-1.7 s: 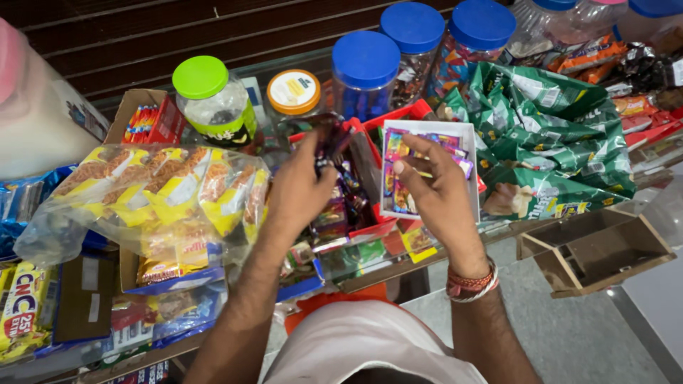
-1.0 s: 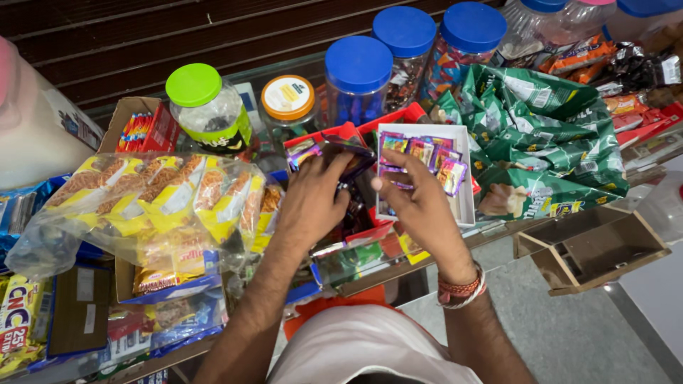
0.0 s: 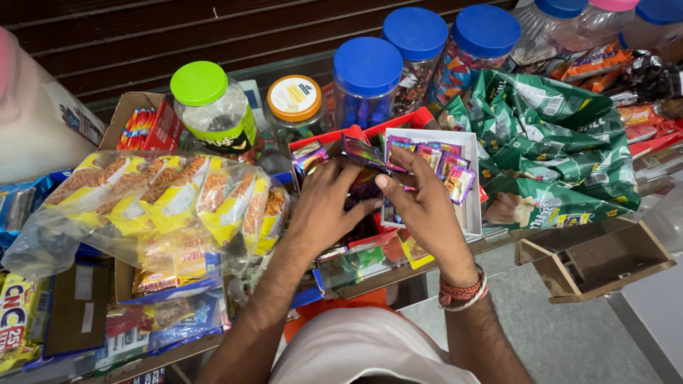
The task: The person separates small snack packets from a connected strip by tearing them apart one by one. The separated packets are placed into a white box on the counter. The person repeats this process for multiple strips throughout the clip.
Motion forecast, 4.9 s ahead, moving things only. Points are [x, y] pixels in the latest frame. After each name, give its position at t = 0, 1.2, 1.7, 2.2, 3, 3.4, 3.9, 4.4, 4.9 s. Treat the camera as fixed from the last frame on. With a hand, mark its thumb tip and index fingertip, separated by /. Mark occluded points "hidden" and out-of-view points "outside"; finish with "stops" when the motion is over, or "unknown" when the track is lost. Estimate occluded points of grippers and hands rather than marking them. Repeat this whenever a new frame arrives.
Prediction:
strip of purple snack packets: [361, 158] [370, 155] [374, 176] [377, 193] [377, 189] [382, 189] [387, 190] [387, 184] [382, 177]
left hand: [374, 203]/[361, 158] [381, 187]/[375, 175] [371, 194]/[373, 187] [372, 196]/[374, 193] [374, 187]/[377, 182] [369, 189]/[383, 178] [379, 189]/[393, 180] [374, 189]/[389, 178] [366, 179]/[379, 172]
right hand: [381, 181]/[392, 149] [401, 169]/[409, 137] [383, 194]/[383, 160] [389, 198]/[398, 194] [388, 197]/[396, 184] [402, 193]/[405, 186] [411, 190]/[412, 185] [403, 187]/[410, 181] [409, 177]/[415, 174]

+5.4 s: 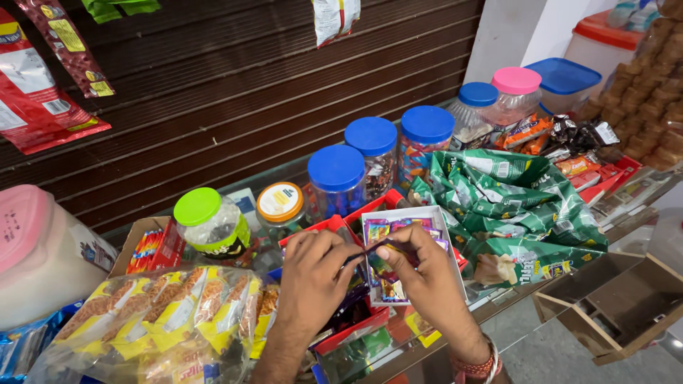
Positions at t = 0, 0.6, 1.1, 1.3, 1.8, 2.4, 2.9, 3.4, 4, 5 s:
strip of purple snack packets: [357, 256] [340, 256] [340, 263] [339, 263] [335, 268] [306, 260] [299, 256] [305, 258] [307, 262] [339, 271]
purple rainbow snack packet: hidden [379, 256] [381, 262] [382, 259] [389, 246] [447, 228] [422, 219] [404, 252] [400, 251] [542, 304]
left hand: [357, 262]/[356, 251] [342, 255]/[340, 246] [346, 260]/[341, 252] [348, 261]/[340, 255] [346, 260]/[339, 255] [317, 248]/[311, 242] [310, 247]/[306, 238] [317, 250]/[314, 240] [319, 254]/[317, 244] [347, 266]/[345, 253]
right hand: [383, 252]/[389, 247] [375, 263]/[369, 239] [369, 265]/[360, 249] [370, 262]/[364, 250] [383, 249]/[383, 241] [432, 235]/[435, 223] [419, 234]/[433, 212] [411, 244]/[435, 215] [397, 265]/[417, 233] [560, 310]/[551, 318]

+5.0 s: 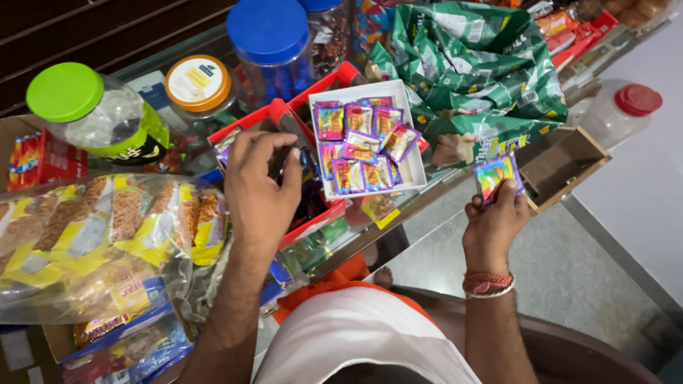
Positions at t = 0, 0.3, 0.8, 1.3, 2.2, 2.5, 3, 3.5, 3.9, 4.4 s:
purple rainbow snack packet: [497, 178] [445, 209] hidden hidden hidden hidden hidden hidden hidden hidden
small purple snack packet: hidden hidden hidden hidden hidden hidden hidden [504, 164] [399, 119] [377, 132]
left hand: [294, 155]/[289, 140] [295, 155]/[291, 140] [289, 158]/[284, 144] [294, 158]/[289, 144] [295, 160]/[291, 147] [294, 163]/[291, 148] [294, 163]/[290, 149] [295, 162]/[290, 147] [293, 165]/[287, 150] [303, 175]/[295, 149]
right hand: [513, 182]/[503, 190] [454, 211]/[454, 211] [408, 204]/[414, 195] [456, 188]/[457, 182] [390, 191]/[398, 187] [391, 193]/[401, 189] [408, 193]/[412, 193] [506, 175]/[497, 175] [421, 119]/[433, 103] [304, 162]/[305, 143]

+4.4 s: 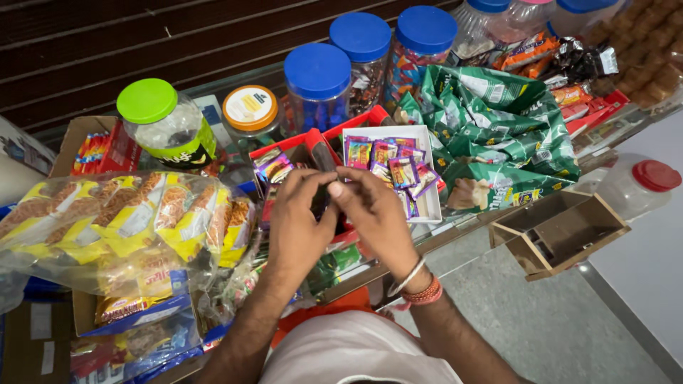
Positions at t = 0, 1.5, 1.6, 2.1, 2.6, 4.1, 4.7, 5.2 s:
strip of purple snack packets: [323, 197] [342, 211] [341, 213] [336, 212] [338, 207] [329, 197] [323, 200] [323, 200]
purple rainbow snack packet: hidden [364, 207] [363, 209] [358, 206] [363, 199] [360, 195] [374, 191] [376, 192]
left hand: [334, 201]/[331, 178] [342, 199]/[335, 182] [340, 201]/[329, 191] [336, 194]/[326, 193] [345, 217]/[326, 183] [335, 210]/[325, 200] [343, 210]/[324, 199] [345, 210]/[326, 200]
right hand: [337, 191]/[338, 174] [357, 188]/[352, 186] [356, 187]/[353, 190] [361, 182]/[354, 185] [363, 178]/[357, 182] [342, 199]/[344, 194] [364, 185]/[357, 185] [371, 184]/[363, 180]

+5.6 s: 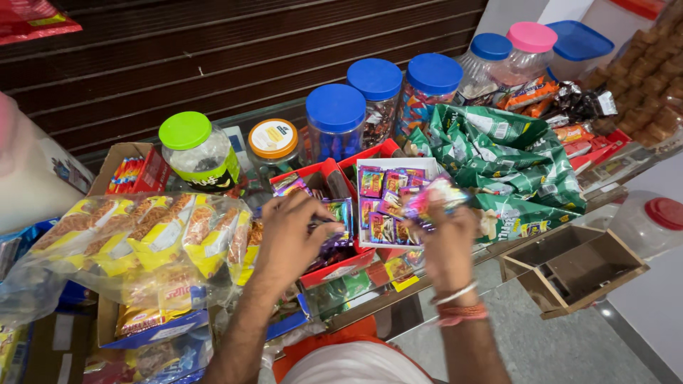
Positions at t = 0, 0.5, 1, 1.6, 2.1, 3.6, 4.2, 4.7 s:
purple rainbow snack packet: [433, 201] [441, 198] [427, 188] [499, 210] [465, 274] hidden hidden hidden
left hand: [343, 228]/[326, 220] [331, 218]/[321, 210] [331, 213]/[325, 197] [328, 212]/[323, 199] [340, 216]/[336, 202] [341, 210]/[340, 196] [321, 198]/[317, 174] [325, 200]/[322, 181]
right hand: [434, 193]/[430, 193] [440, 188]/[438, 190] [427, 198]/[433, 180] [511, 221]/[511, 212] [466, 286]/[470, 282] [379, 209]/[387, 188] [330, 208]/[326, 196] [352, 191]/[350, 186]

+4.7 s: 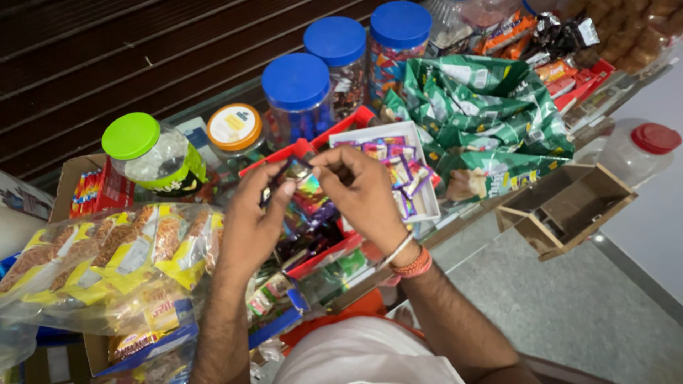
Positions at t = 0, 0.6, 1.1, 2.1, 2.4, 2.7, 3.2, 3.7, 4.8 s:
strip of purple snack packets: [304, 194] [307, 191] [311, 192] [316, 196] [314, 197] [311, 195] [312, 173] [308, 173] [301, 177]
purple rainbow snack packet: hidden hidden hidden [328, 188] [327, 190] [328, 180] [335, 160] [327, 150] [343, 141]
left hand: [290, 185]/[284, 166] [290, 185]/[290, 171] [300, 183]/[293, 181] [302, 184]/[293, 189] [306, 184]/[296, 185] [311, 198]/[299, 187] [313, 174]/[296, 164] [313, 183]/[300, 153] [309, 173]/[293, 162]
right hand: [319, 171]/[316, 165] [301, 177]/[311, 170] [308, 171]/[318, 173] [319, 170]/[317, 175] [322, 165]/[318, 172] [322, 160]/[316, 161] [339, 138]/[332, 147] [318, 152]/[319, 148] [344, 126]/[334, 127]

